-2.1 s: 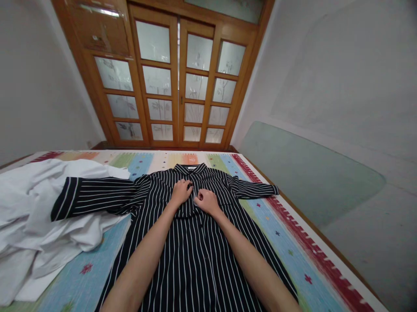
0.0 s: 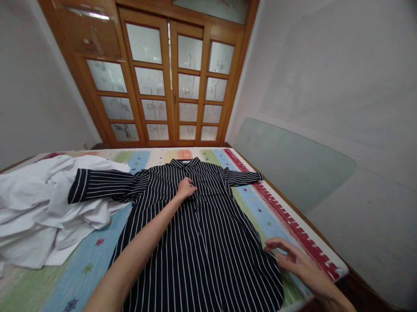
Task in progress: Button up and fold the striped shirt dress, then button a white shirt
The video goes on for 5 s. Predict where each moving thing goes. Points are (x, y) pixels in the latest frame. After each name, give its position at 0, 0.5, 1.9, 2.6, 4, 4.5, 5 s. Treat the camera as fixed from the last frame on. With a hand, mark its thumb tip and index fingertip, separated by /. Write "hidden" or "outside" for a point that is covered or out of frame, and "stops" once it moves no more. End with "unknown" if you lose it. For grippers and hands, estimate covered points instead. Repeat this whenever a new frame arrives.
left hand: (196, 188)/(193, 184) (190, 188)/(192, 185) (128, 204)/(126, 208) (193, 303)/(184, 285) (195, 194)/(194, 191) (198, 183)/(194, 175) (196, 182)/(198, 181)
right hand: (275, 259)/(266, 249) (280, 263)/(271, 254) (244, 203)/(247, 207) (206, 246)/(213, 247) (209, 245)/(213, 248) (220, 250)/(217, 249) (228, 260)/(227, 260)

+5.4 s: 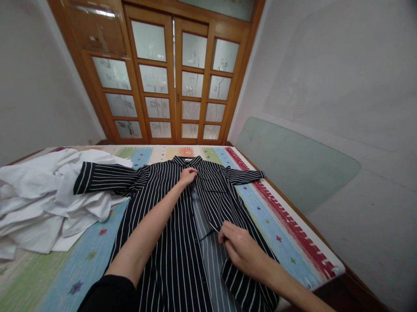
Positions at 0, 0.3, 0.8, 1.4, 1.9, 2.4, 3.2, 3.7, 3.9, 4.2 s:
black striped shirt dress: (193, 221) (192, 221) (193, 220) (190, 218) (188, 214) (188, 211) (187, 206) stops
left hand: (196, 174)/(198, 173) (192, 171)/(193, 172) (188, 181)/(189, 179) (189, 182)/(186, 176) (189, 184)/(186, 177) (184, 177)/(186, 177) (186, 171)/(187, 170) stops
right hand: (230, 243)/(223, 246) (228, 258)/(218, 253) (214, 278)/(224, 279) (192, 298)/(204, 288) (187, 174)/(187, 175) (190, 171)/(189, 174) (190, 167)/(188, 170) (191, 168)/(188, 172) stops

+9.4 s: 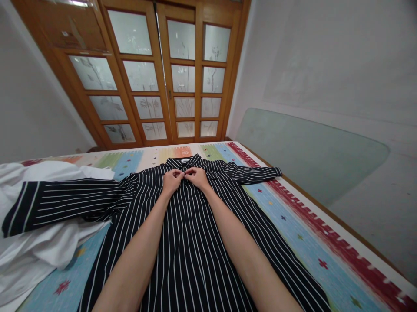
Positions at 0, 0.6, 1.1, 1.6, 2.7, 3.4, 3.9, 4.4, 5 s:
black striped shirt dress: (188, 224) (187, 225) (188, 228) (188, 233) (192, 235) stops
left hand: (183, 173)/(183, 174) (182, 173)/(183, 175) (179, 178)/(184, 177) (178, 182)/(183, 178) (186, 190)/(188, 190) (187, 187)/(187, 187) (189, 188)/(188, 189) (191, 187)/(185, 187) (189, 187)/(184, 187)
right hand: (185, 176)/(185, 174) (188, 173)/(186, 175) (188, 180)/(186, 181) (186, 195)/(186, 189) (192, 186)/(188, 186) stops

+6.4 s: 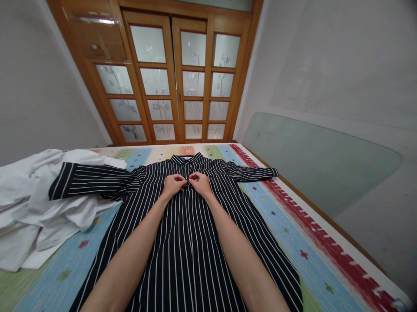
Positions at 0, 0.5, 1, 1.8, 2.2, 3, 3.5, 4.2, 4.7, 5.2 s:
black striped shirt dress: (188, 222) (188, 222) (189, 223) (189, 231) (191, 229) stops
left hand: (187, 182)/(185, 183) (187, 181)/(185, 180) (186, 182)/(186, 181) (185, 189)/(187, 186) (186, 196)/(188, 196) (189, 194)/(190, 195) (190, 195)/(190, 197) (189, 194)/(189, 196) (188, 195)/(188, 196) (193, 197)/(189, 199)
right hand: (189, 180)/(188, 179) (190, 181)/(190, 180) (193, 180)/(190, 181) (187, 197)/(193, 198) (193, 191)/(191, 193) (194, 190)/(192, 195) (193, 191)/(192, 196) (192, 192)/(191, 196) (191, 195)/(189, 196) (194, 194)/(189, 196)

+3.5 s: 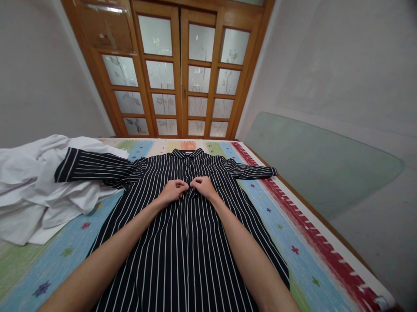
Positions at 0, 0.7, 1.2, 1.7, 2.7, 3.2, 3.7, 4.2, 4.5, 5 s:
black striped shirt dress: (188, 217) (188, 217) (188, 217) (188, 217) (188, 217) (188, 217) (188, 221) (187, 226) (187, 227) (188, 224)
left hand: (188, 187)/(188, 189) (188, 187)/(188, 188) (187, 187)/(186, 188) (191, 189)/(188, 191) (187, 190)/(185, 186) (187, 187)/(185, 180) (183, 189)/(184, 183) (184, 201)/(190, 201) (182, 206)/(191, 207) (189, 210)/(192, 210)
right hand: (192, 184)/(191, 188) (191, 184)/(190, 188) (189, 188)/(188, 188) (193, 187)/(188, 189) (189, 187)/(189, 189) (190, 187)/(190, 190) (194, 186)/(191, 186) (194, 202)/(193, 204) (188, 209)/(193, 212) (193, 204)/(195, 209)

